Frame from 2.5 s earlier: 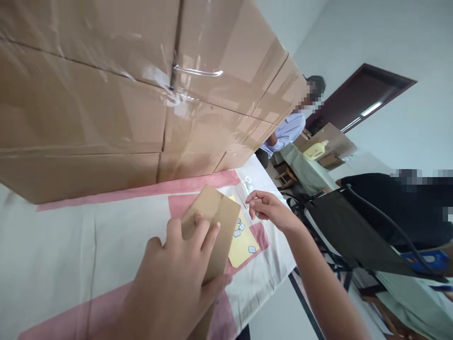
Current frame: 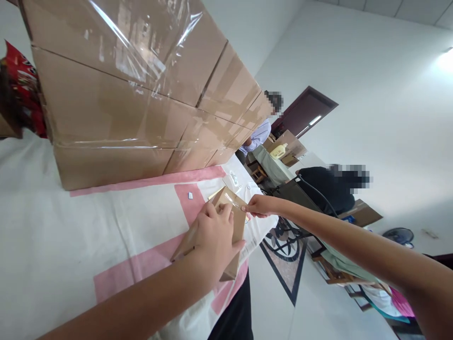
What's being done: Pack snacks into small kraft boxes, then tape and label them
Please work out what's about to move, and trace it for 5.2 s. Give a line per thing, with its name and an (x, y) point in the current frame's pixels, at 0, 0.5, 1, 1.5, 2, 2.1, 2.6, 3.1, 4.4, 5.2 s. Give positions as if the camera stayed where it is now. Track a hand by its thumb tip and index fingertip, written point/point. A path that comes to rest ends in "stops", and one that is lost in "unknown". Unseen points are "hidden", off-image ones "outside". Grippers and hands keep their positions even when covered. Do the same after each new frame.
small closed kraft box: (216, 234) (217, 231) (220, 231) (224, 231) (205, 227) (202, 223) (189, 223) (182, 230) stops
strip of clear tape: (235, 201) (231, 198) (231, 198) (231, 200) (226, 199) (225, 198) (232, 218) (229, 227) stops
yellow label sheet: (242, 215) (242, 215) (242, 215) (242, 215) (242, 215) (242, 215) (242, 215) (241, 214) (229, 211) (227, 215)
left hand: (244, 238)/(228, 212) (243, 238)/(229, 210) (243, 239)/(230, 211) (243, 239)/(229, 210) (239, 232)/(223, 207) (237, 231)/(223, 207) (221, 243)/(217, 219) outside outside outside
right hand: (237, 210)/(256, 217) (228, 206)/(238, 205) (229, 199)/(233, 198) (258, 229)/(252, 218) (221, 233)/(232, 211) (222, 235)/(233, 212) (234, 237)/(228, 234) (259, 230)/(253, 226) (250, 221)/(246, 221) (249, 222)/(244, 222)

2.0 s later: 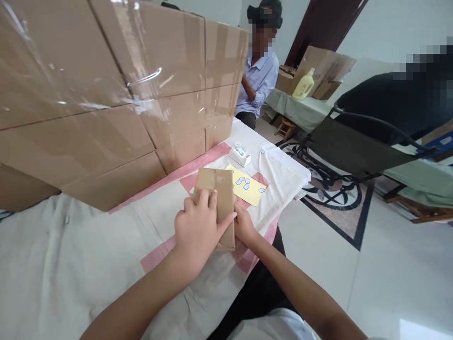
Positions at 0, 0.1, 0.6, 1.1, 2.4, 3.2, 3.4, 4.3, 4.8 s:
small closed kraft box: (214, 208) (211, 206) (191, 211) (186, 218) stops
strip of clear tape: (222, 178) (221, 177) (226, 198) (221, 208) stops
yellow label sheet: (246, 186) (246, 186) (246, 186) (248, 186) (241, 185) (240, 190) (240, 190) (240, 194) (242, 194)
left hand: (229, 211)/(211, 190) (228, 210)/(211, 190) (204, 228)/(201, 205) (297, 295)/(278, 308) (294, 323)/(282, 317) (293, 319)/(280, 310) (293, 318)/(280, 310) (292, 317)/(280, 312) (291, 318)/(276, 316)
right hand: (228, 211)/(231, 189) (230, 212)/(231, 189) (242, 212)/(234, 210) (273, 197)/(267, 194) (265, 188)/(263, 189) (265, 190)/(261, 191) (265, 190)/(261, 191) (263, 193)/(261, 194) (266, 193)/(265, 192)

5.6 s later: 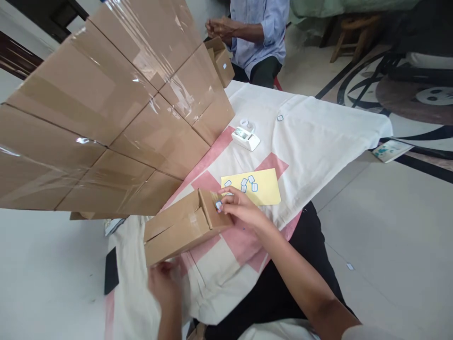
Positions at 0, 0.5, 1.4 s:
left hand: (164, 258)/(168, 264) (179, 246)/(181, 253) (178, 248)/(181, 253)
right hand: (222, 208)/(220, 195) (221, 200)/(222, 199) (214, 202)/(214, 189)

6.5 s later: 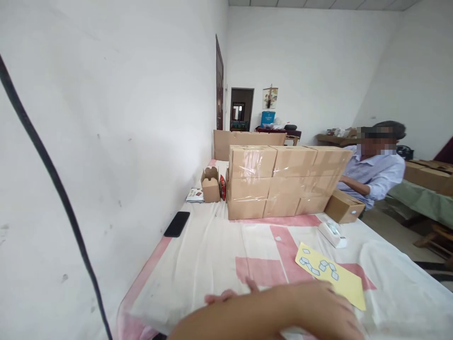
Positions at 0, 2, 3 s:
small open kraft box: (211, 185) (273, 245) (278, 255)
left hand: (329, 309)/(323, 317) (234, 224)/(235, 225) (203, 251)/(211, 242)
right hand: (217, 285)/(210, 279) (252, 281)/(243, 277) outside

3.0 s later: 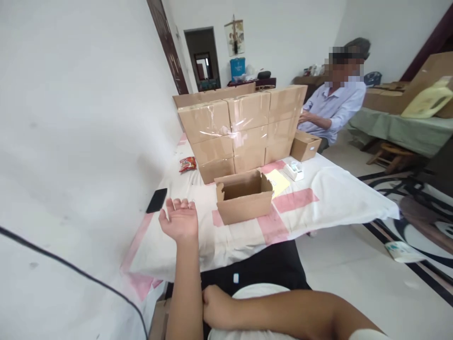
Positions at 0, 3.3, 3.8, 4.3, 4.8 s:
yellow label sheet: (277, 181) (263, 175) (264, 174) (266, 167) (266, 167)
right hand: (194, 315)/(199, 319) (266, 164)/(273, 164) (263, 165)/(269, 164) (263, 174)/(259, 170) (256, 181)/(253, 177)

